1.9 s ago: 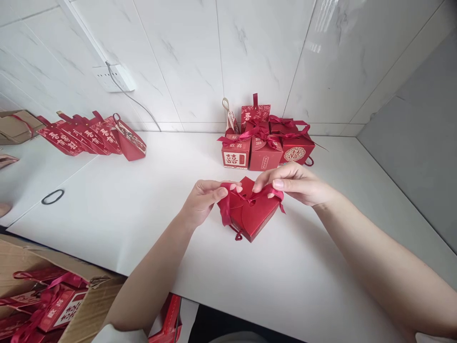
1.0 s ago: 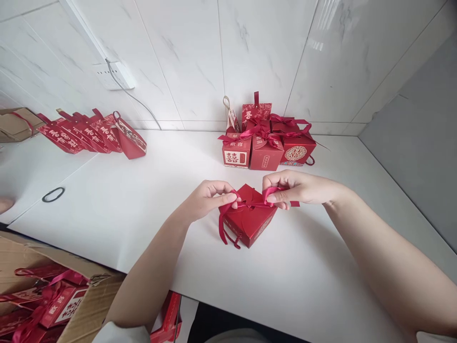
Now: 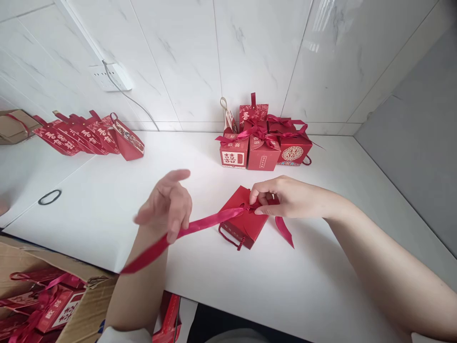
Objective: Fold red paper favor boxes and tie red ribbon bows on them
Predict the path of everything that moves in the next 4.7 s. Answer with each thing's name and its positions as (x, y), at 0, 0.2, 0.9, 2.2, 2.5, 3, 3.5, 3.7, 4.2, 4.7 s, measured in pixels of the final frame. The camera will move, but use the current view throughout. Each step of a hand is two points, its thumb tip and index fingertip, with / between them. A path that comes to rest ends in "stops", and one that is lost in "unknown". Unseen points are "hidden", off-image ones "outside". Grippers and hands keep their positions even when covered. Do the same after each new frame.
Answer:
red satin ribbon: (236, 212) (237, 212) (243, 212) (260, 210) (255, 201) (249, 202) (247, 201) (242, 201) (246, 205) (244, 206)
left hand: (160, 193)/(189, 165) (170, 169)/(187, 172) (231, 211)/(250, 214) (238, 213)/(252, 200) (237, 203)/(243, 195) (236, 205)/(229, 210) (232, 198)/(224, 200) (231, 193)/(226, 197) (224, 215)/(229, 204) (232, 208)/(238, 206)
right hand: (259, 211)/(257, 210) (259, 210)/(257, 211) (261, 184)/(263, 185) (281, 195)/(285, 201) (262, 196)/(282, 205) (263, 196)/(272, 202) (263, 195)/(266, 200) (256, 194)/(269, 200) (263, 206)/(255, 204) (257, 206)/(245, 203)

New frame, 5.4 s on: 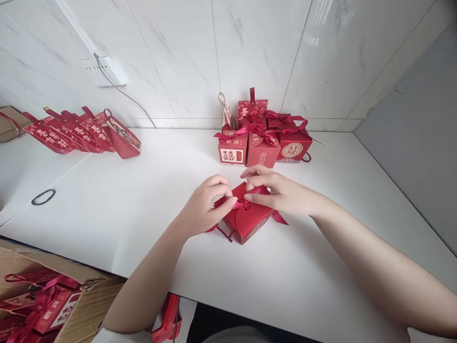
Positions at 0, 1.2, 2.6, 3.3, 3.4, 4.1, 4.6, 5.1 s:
red paper favor box: (247, 213) (243, 209) (236, 206) (235, 209) stops
red satin ribbon: (243, 204) (243, 200) (239, 190) (235, 193) stops
left hand: (235, 199)/(230, 209) (226, 206)/(222, 214) (227, 186)/(230, 182) (232, 196)/(230, 177) (232, 198)/(232, 187) (228, 191)/(234, 195) (229, 192)/(235, 197) (231, 195)/(234, 202)
right hand: (248, 197)/(254, 203) (255, 190)/(255, 199) (254, 188)/(258, 199) (233, 180)/(234, 186) (232, 181)/(234, 187) (250, 196)/(251, 191) (246, 190)/(249, 197) (247, 202)/(240, 193)

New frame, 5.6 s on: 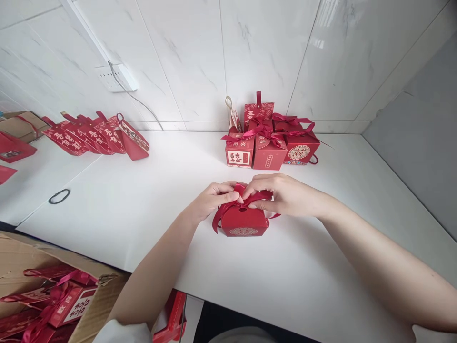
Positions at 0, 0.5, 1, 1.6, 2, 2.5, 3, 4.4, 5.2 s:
left hand: (240, 195)/(243, 204) (241, 201)/(245, 207) (236, 201)/(241, 204) (238, 202)/(242, 206) (239, 203)/(243, 207) stops
right hand: (255, 204)/(245, 204) (252, 205)/(245, 204) (250, 199)/(244, 198) (252, 199)/(248, 201) (252, 198)/(249, 198) (256, 199)/(268, 207) (262, 195)/(255, 196) (257, 207)/(245, 209) (251, 205)/(247, 205)

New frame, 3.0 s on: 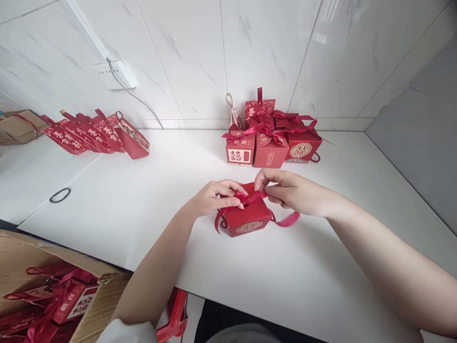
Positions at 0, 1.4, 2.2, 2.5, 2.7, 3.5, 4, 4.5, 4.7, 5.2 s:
red satin ribbon: (252, 198) (248, 202) (247, 200) (244, 200) (245, 199) (258, 210) (260, 202) (255, 199) stops
left hand: (240, 202)/(244, 206) (242, 203)/(246, 208) (242, 203)/(246, 206) (242, 203)/(247, 206) (243, 203)/(248, 207) (246, 207)/(252, 208) (246, 203)/(252, 205) (248, 201)/(252, 205) (248, 202)/(251, 205) (253, 205)/(260, 205)
right hand: (263, 194)/(256, 194) (258, 205)/(246, 208) (252, 203)/(248, 204) (251, 202)/(252, 208) (251, 202)/(254, 207) (274, 218)/(268, 223) (271, 199)/(267, 204) (259, 200)/(259, 192) (255, 201)/(252, 188) (251, 201)/(256, 201)

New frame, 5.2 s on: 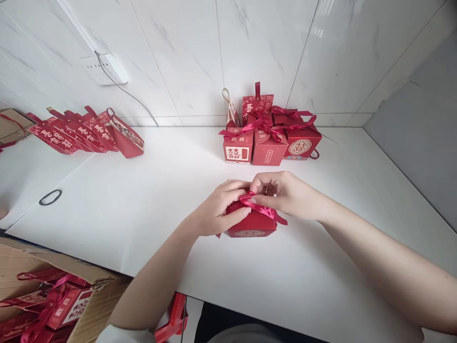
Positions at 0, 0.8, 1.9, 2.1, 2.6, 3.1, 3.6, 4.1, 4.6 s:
red paper favor box: (251, 216) (248, 216) (248, 212) (248, 212) (248, 210) stops
left hand: (251, 206)/(259, 205) (246, 200)/(254, 207) (235, 200)/(241, 201) (236, 199)/(241, 202) (239, 198)/(243, 202) (235, 199)/(235, 193) (235, 211)/(242, 214) (223, 194)/(229, 193) (236, 195)/(243, 181)
right hand: (250, 202)/(255, 201) (259, 205)/(249, 214) (256, 192)/(249, 197) (250, 188)/(247, 198) (250, 201)/(247, 201) (252, 198)/(251, 200) stops

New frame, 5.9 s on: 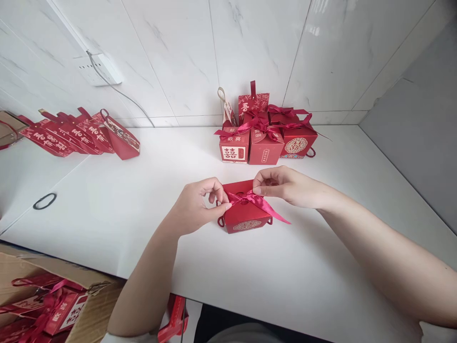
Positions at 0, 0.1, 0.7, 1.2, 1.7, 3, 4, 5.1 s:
red satin ribbon: (247, 197) (248, 196) (248, 194) (241, 193) (232, 205) (243, 199) stops
left hand: (227, 204)/(219, 204) (226, 204)/(216, 205) (229, 202)/(223, 198) (230, 195)/(230, 191) (234, 200)/(237, 200) (237, 197)/(242, 199) (230, 202)/(229, 194) (234, 206)/(228, 205)
right hand: (254, 191)/(259, 195) (257, 189)/(263, 193) (256, 188)/(257, 185) (254, 184)/(252, 185) (243, 203)/(238, 204) (266, 225)/(263, 238) (256, 195)/(257, 195) (253, 193)/(260, 200)

